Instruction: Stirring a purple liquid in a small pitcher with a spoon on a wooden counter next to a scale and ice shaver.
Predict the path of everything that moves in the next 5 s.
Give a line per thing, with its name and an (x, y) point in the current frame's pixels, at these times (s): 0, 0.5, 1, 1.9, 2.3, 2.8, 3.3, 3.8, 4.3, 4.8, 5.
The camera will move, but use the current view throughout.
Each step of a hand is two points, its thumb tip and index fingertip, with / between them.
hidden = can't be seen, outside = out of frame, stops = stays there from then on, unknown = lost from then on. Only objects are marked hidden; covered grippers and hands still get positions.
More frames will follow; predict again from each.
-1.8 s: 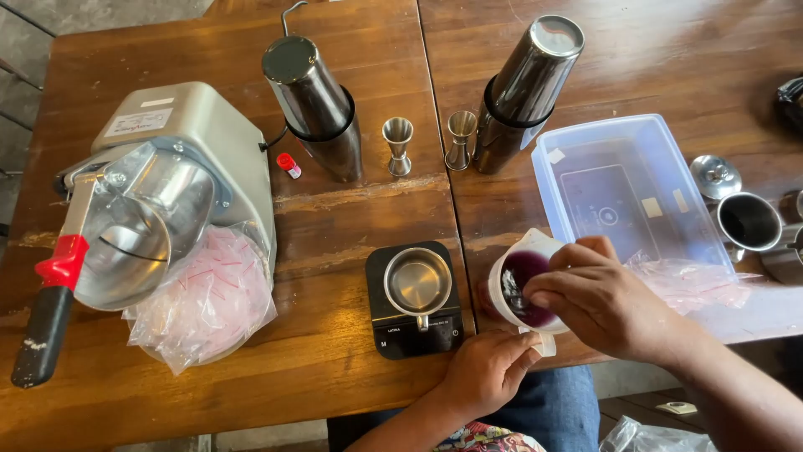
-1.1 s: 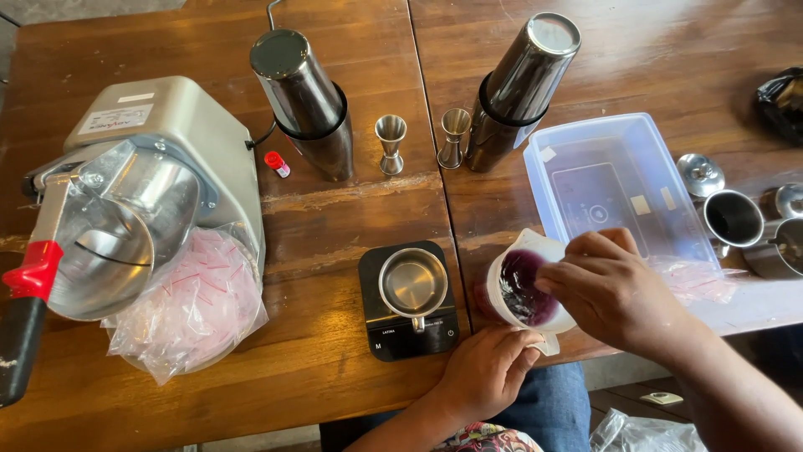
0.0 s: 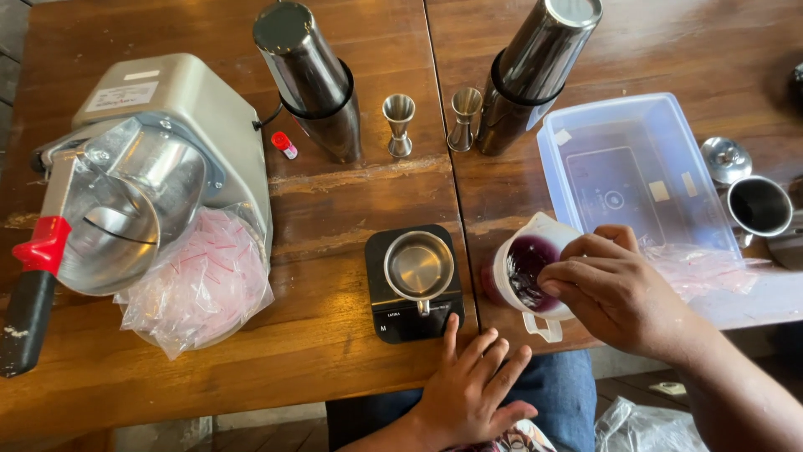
left hand: (538, 412)/(527, 348) (548, 413)/(530, 348) (561, 421)/(553, 366) (382, 328)/(348, 284) (374, 329)/(345, 284) (375, 327)/(347, 284) (377, 325)/(349, 283) (374, 325)/(349, 284) stops
right hand: (551, 285)/(546, 286) (557, 277)/(559, 279) (558, 274)/(558, 274) (556, 267)/(551, 264) (555, 279)/(555, 279) (554, 269)/(555, 268) (555, 266)/(553, 267) (548, 275)/(544, 270) (541, 292)/(536, 282) (546, 290)/(541, 295) (551, 273)/(557, 276)

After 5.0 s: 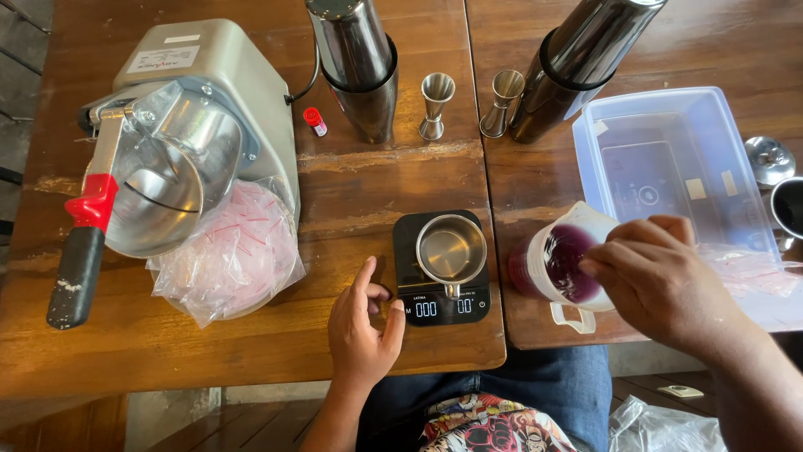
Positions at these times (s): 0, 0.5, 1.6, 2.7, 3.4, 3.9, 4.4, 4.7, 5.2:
metal spoon: (573, 270) (573, 270) (561, 262) (570, 274) (557, 273) (556, 279) (570, 265) (560, 255) (550, 259)
left hand: (396, 302)/(373, 262) (405, 308)/(374, 263) (390, 298)/(371, 262) (385, 300)/(367, 264) (402, 214)/(406, 198) (424, 176)/(426, 171) (426, 179)/(426, 164) stops
right hand: (587, 262)/(592, 265) (585, 264)/(588, 261) (585, 263)/(572, 255) (589, 272)/(584, 274) (572, 279)/(561, 274) (573, 285)/(572, 295) (585, 267)/(582, 266) (566, 262)/(565, 257) (557, 265)/(549, 264)

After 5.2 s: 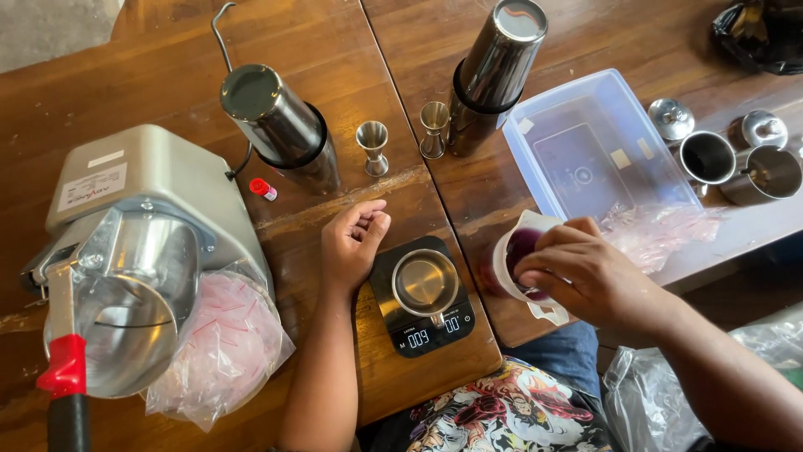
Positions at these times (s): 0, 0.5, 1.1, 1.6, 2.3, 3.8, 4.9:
metal spoon: (517, 276) (526, 276) (522, 260) (518, 275) (523, 260) (532, 262) (525, 283)
right hand: (524, 281)/(517, 279) (536, 278)/(541, 284) (532, 264)/(530, 257) (539, 279)/(527, 276) (538, 262)/(535, 259) (543, 260)/(546, 260) (535, 285)/(532, 293)

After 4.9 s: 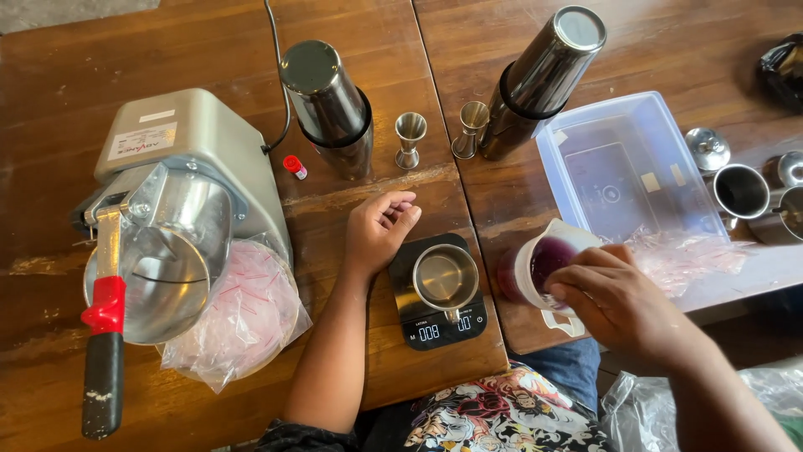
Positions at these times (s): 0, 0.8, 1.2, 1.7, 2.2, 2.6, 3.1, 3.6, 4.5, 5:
metal spoon: (547, 289) (544, 286) (543, 278) (547, 287) (554, 283) (547, 285) (553, 275) (552, 269) (539, 266) (542, 278)
right hand: (559, 291)/(553, 299) (559, 290)/(548, 287) (552, 277)/(545, 278) (555, 290)/(552, 299) (573, 291)/(563, 288) (558, 291)/(558, 305) (566, 277)/(563, 278) (566, 271)/(561, 265) (553, 266)/(546, 262) (558, 280)/(547, 279)

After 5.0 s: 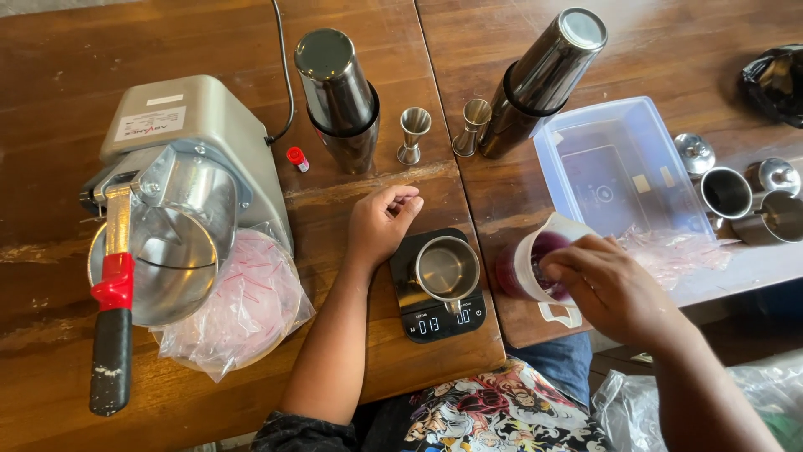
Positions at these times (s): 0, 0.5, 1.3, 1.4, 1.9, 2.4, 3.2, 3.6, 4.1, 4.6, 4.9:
left hand: (418, 202)/(417, 196) (418, 202)/(417, 196) (418, 202)/(418, 196) (418, 202)/(417, 196) (418, 202)/(417, 196) (418, 203)/(417, 197) (418, 202)/(417, 196) (413, 199)/(417, 198) (407, 191)/(390, 222) (400, 200)/(402, 232) (394, 201)/(402, 226)
right hand: (558, 271)/(547, 271) (555, 278)/(556, 292) (550, 272)/(555, 290) (562, 279)/(556, 279) (568, 265)/(568, 270) (555, 258)/(551, 253) (569, 263)/(565, 259) (568, 265)/(562, 258) (559, 258)/(552, 250) (549, 261)/(544, 255) (562, 273)/(561, 277)

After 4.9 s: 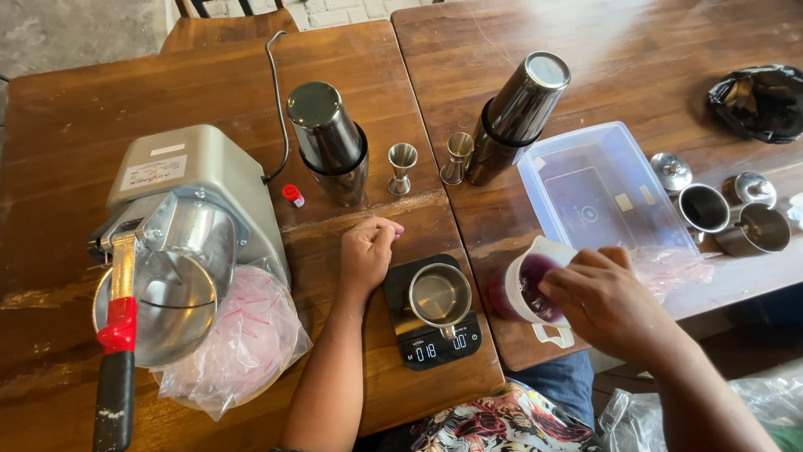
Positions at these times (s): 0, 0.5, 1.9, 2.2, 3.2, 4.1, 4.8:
left hand: (386, 231)/(394, 255) (392, 220)/(400, 214) (383, 216)/(381, 199) (385, 217)/(389, 208) (389, 228)/(395, 217) stops
right hand: (550, 294)/(550, 298) (545, 277)/(542, 273) (550, 280)/(546, 282) (550, 304)/(544, 307) (548, 280)/(546, 280) (547, 285)/(538, 279) (555, 301)/(546, 302)

